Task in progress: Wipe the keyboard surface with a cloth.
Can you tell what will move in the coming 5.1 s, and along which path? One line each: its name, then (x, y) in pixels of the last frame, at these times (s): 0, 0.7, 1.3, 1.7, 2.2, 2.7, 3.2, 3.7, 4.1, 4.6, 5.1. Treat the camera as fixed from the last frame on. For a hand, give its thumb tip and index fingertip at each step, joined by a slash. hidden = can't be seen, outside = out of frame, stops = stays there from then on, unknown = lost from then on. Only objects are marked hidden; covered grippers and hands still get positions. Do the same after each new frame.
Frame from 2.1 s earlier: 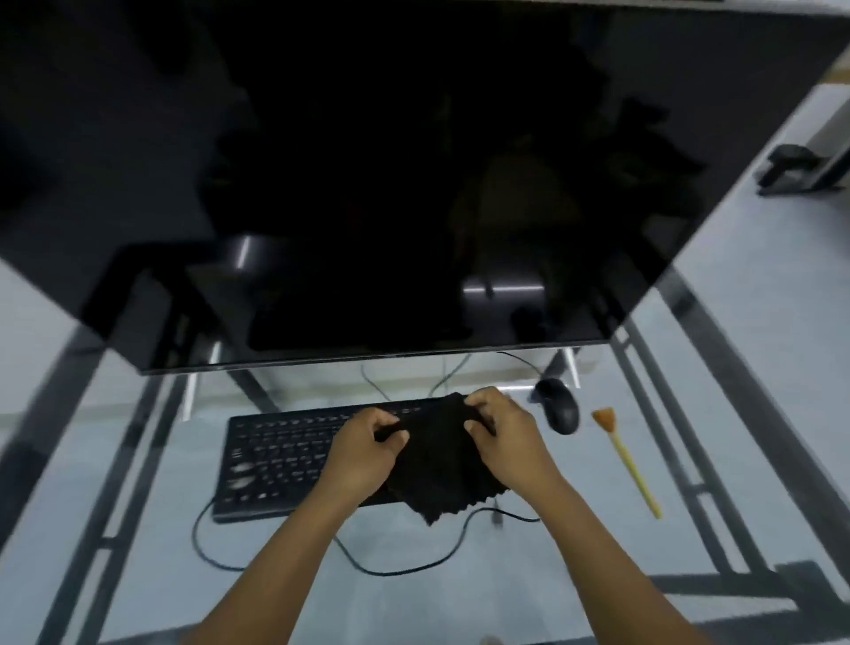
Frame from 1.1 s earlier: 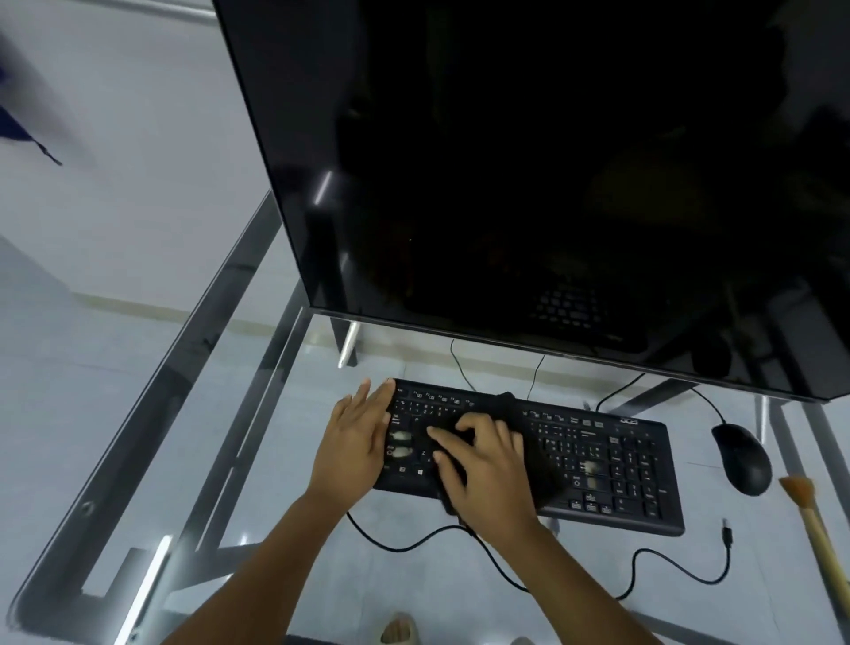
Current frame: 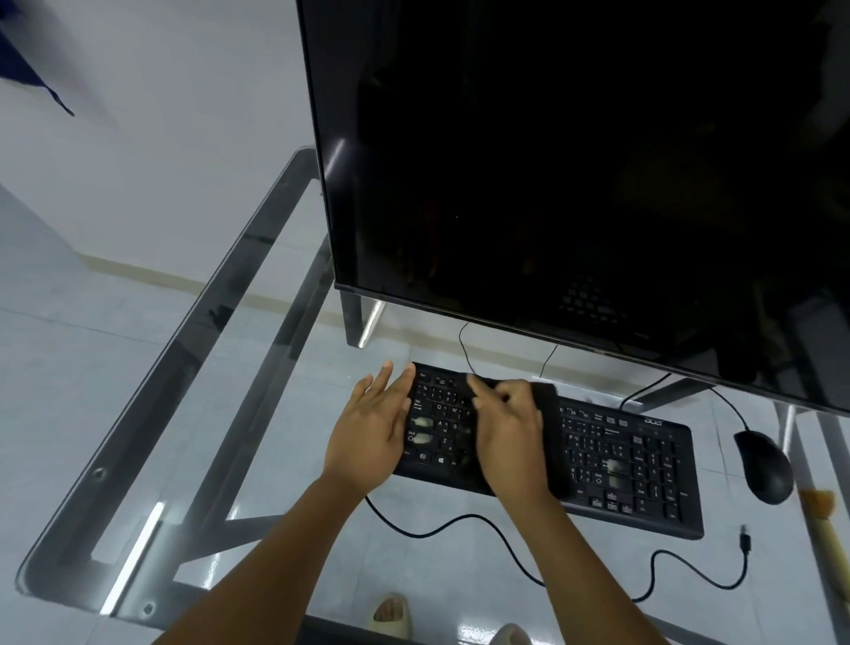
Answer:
black cleaning cloth: (538, 439) (543, 461) (526, 477) (530, 475) (503, 469) (535, 435) (534, 440) (495, 458) (526, 451) (561, 443) (556, 454)
right hand: (480, 403)/(472, 378) (473, 437)/(461, 407) (442, 448)/(438, 431) (432, 466)/(438, 458) (413, 436)/(428, 456) (471, 373)/(469, 388) (475, 407)/(479, 373) (393, 452)/(418, 459) unknown

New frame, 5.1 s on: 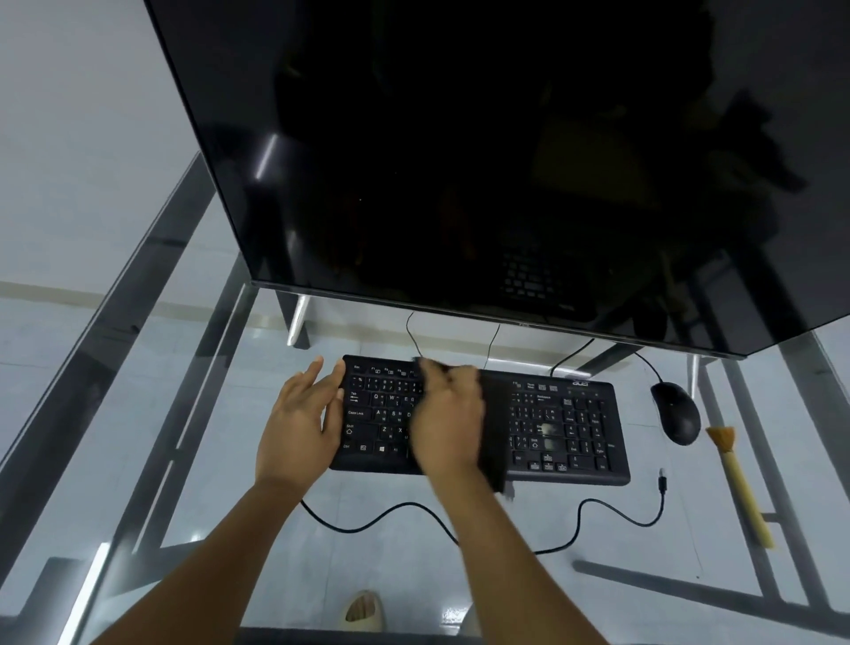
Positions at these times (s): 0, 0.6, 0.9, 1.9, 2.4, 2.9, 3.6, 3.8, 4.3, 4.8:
black cleaning cloth: (491, 426) (438, 449) (444, 454) (590, 501) (592, 547) (656, 495) (631, 444) (648, 445) (636, 461) (601, 473)
left hand: (334, 397)/(341, 365) (337, 398)/(344, 364) (334, 399)/(341, 366) (475, 411)/(472, 375) (496, 414)/(483, 374) stops
right hand: (431, 394)/(421, 360) (346, 415)/(369, 441) (370, 416)/(366, 440) (516, 461)/(521, 477) (615, 460)/(609, 458) (606, 430)/(603, 419) (573, 403)/(571, 372) (599, 395)/(594, 372) (566, 401)/(569, 414) (517, 438)/(535, 460)

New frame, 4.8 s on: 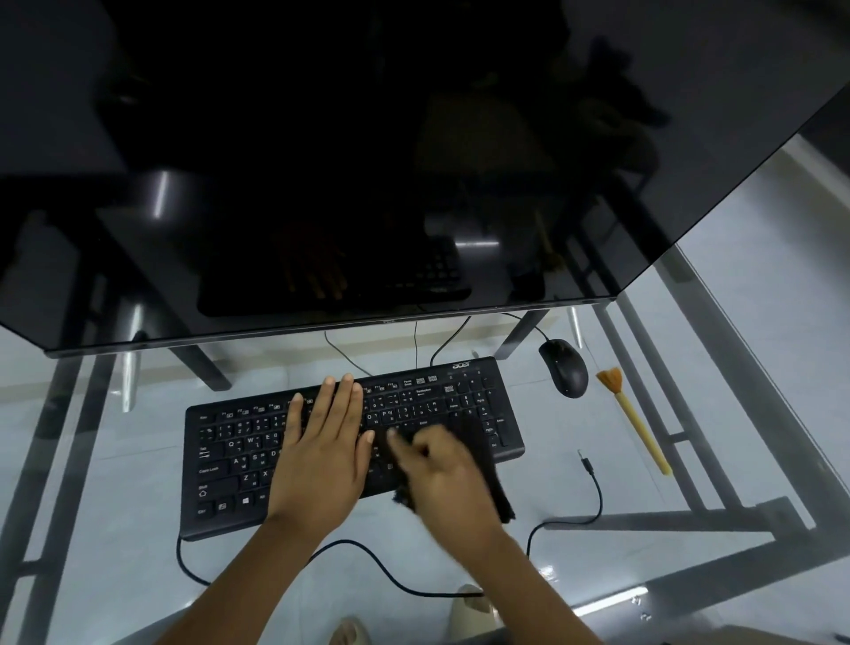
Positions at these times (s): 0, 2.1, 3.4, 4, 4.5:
black cleaning cloth: (478, 459) (552, 433) (524, 455) (474, 452) (396, 453)
left hand: (366, 432)/(352, 390) (364, 431)/(351, 390) (364, 432)/(351, 391) (251, 469)/(230, 423) (238, 476)/(221, 422)
right hand: (385, 448)/(416, 463) (496, 392)/(496, 381) (454, 413)/(456, 429) (396, 410)/(401, 436) (293, 448)/(324, 467)

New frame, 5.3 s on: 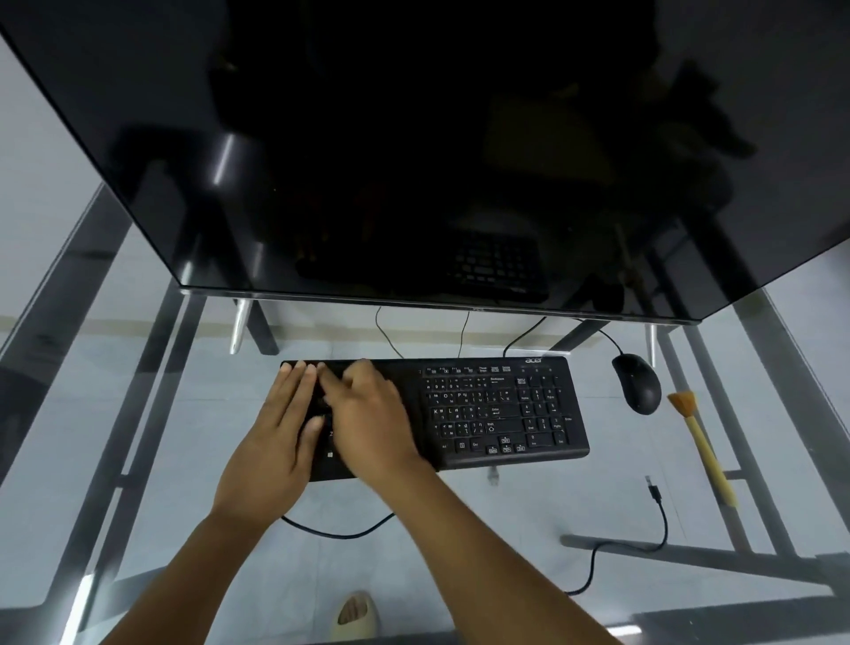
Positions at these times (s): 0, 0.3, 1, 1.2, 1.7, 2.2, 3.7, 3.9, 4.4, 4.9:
black cleaning cloth: (414, 412) (460, 428) (415, 415) (391, 406) (460, 431) (414, 414) (417, 439) (387, 456) (464, 450) (801, 483)
left hand: (320, 417)/(311, 364) (308, 417)/(296, 362) (305, 413)/(294, 361) (302, 410)/(284, 357) (285, 408)/(289, 375) (272, 413)/(281, 371) (278, 415)/(278, 371) (280, 415)/(281, 370) (494, 420)/(495, 402) (804, 447)/(811, 446)
right hand: (319, 384)/(335, 395) (384, 407)/(376, 393) (320, 407)/(341, 413) (311, 398)/(301, 365) (369, 437)/(362, 410) (336, 406)/(311, 374) (329, 435)/(315, 413) (399, 412)/(403, 378) (507, 410)/(510, 407) outside

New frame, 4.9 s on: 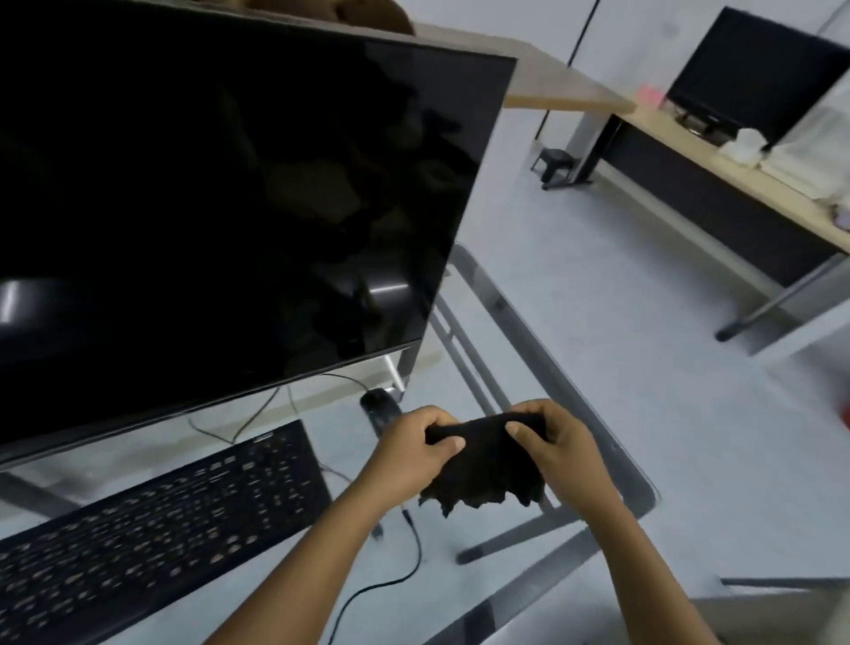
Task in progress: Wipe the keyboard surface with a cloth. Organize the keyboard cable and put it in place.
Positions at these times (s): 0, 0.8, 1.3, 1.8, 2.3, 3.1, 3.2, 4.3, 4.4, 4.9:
black cleaning cloth: (485, 463) (507, 426) stops
black keyboard: (139, 543) (139, 543) (139, 543) (139, 543) (164, 540) (147, 473) (146, 472) (126, 477) stops
black computer mouse: (381, 410) (381, 410) (381, 410) (381, 410) (381, 410) (381, 410) (381, 410) (366, 396) (364, 387) (363, 375)
left hand: (460, 438)/(463, 436) (508, 429)/(494, 395) (395, 433)/(371, 396) (93, 570)/(76, 532) outside outside outside (271, 468)/(266, 441) (275, 466)/(269, 438) (271, 466)/(264, 434)
right hand: (512, 424)/(509, 418) (521, 418)/(522, 399) (424, 423)/(421, 400) (279, 482)/(279, 455) (304, 478)/(324, 472) (289, 426)/(299, 417) (288, 426)/(297, 418) (370, 414)/(370, 387) (366, 403)/(369, 378) (363, 390)/(368, 366)

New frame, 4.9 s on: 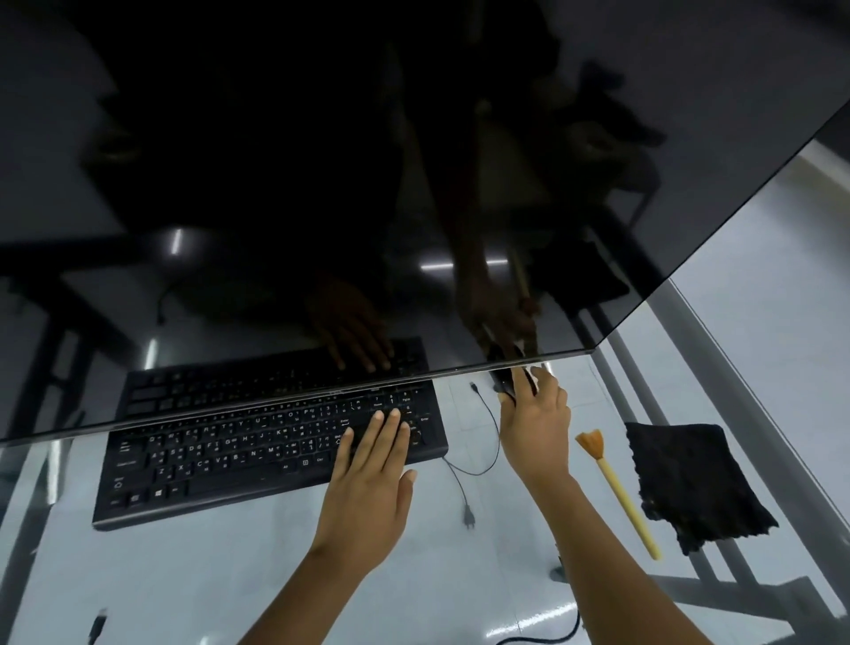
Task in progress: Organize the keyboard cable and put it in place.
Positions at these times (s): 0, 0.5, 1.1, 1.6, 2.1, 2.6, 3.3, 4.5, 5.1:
black computer mouse: (509, 379) (511, 399) (511, 399) (511, 399) (511, 399) (511, 399) (511, 399) (511, 399) hidden
black USB cable: (538, 640) (538, 640) outside outside (170, 433) hidden hidden hidden (13, 491)
left hand: (409, 470)/(401, 429) (190, 587)/(190, 569) outside (119, 591)/(102, 624) unknown
right hand: (508, 397)/(516, 370) (357, 495)/(356, 455) (218, 591)/(218, 551) (163, 593)/(146, 577) (345, 478)/(277, 512) outside outside unknown

